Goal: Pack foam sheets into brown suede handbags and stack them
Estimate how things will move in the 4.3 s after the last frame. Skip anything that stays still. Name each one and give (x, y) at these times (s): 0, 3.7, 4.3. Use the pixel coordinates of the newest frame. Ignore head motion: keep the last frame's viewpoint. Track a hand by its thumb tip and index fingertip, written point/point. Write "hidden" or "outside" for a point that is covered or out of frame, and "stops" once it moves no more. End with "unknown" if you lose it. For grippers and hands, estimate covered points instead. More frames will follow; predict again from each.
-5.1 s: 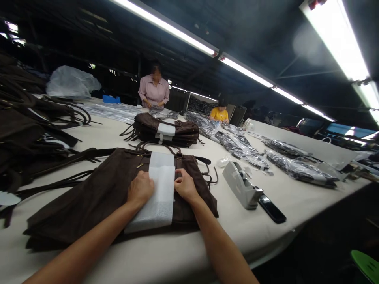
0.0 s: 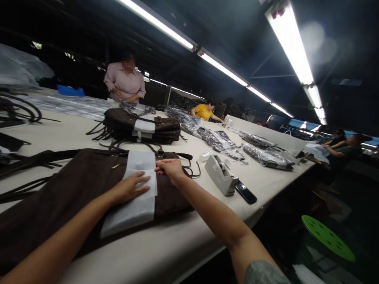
piece of clear tape: hidden (225, 180) (137, 168)
right hand: (155, 162)/(156, 164) (223, 181)/(222, 185) (134, 168)/(137, 168)

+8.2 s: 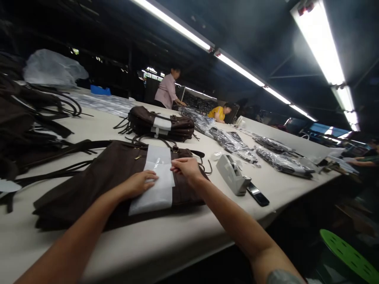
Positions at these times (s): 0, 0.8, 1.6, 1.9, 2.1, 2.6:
white foam sheet: (156, 180) (158, 182) (156, 181) (158, 176) (160, 173) (164, 171)
stack of brown suede handbags: (127, 183) (127, 183) (127, 183) (129, 181) (131, 180) (152, 171)
piece of clear tape: (169, 165) (154, 167) (160, 162) (163, 160) stops
left hand: (158, 182)/(159, 179) (154, 184)/(160, 184) (157, 182)/(159, 178) (156, 187)/(157, 181) (158, 197)/(160, 185) (155, 212)/(163, 188)
right hand: (173, 161)/(173, 163) (149, 164)/(154, 166) (152, 167)/(151, 159) (192, 155)/(191, 153) (206, 164)/(204, 165) (204, 180)/(204, 185)

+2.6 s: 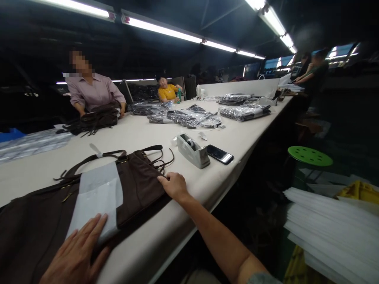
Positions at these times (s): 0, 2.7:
white foam sheet: (98, 199) (60, 227)
stack of brown suede handbags: (80, 209) (49, 240)
left hand: (107, 246)/(104, 217) (65, 264)/(89, 226)
right hand: (156, 177)/(161, 181) (155, 178)/(153, 172)

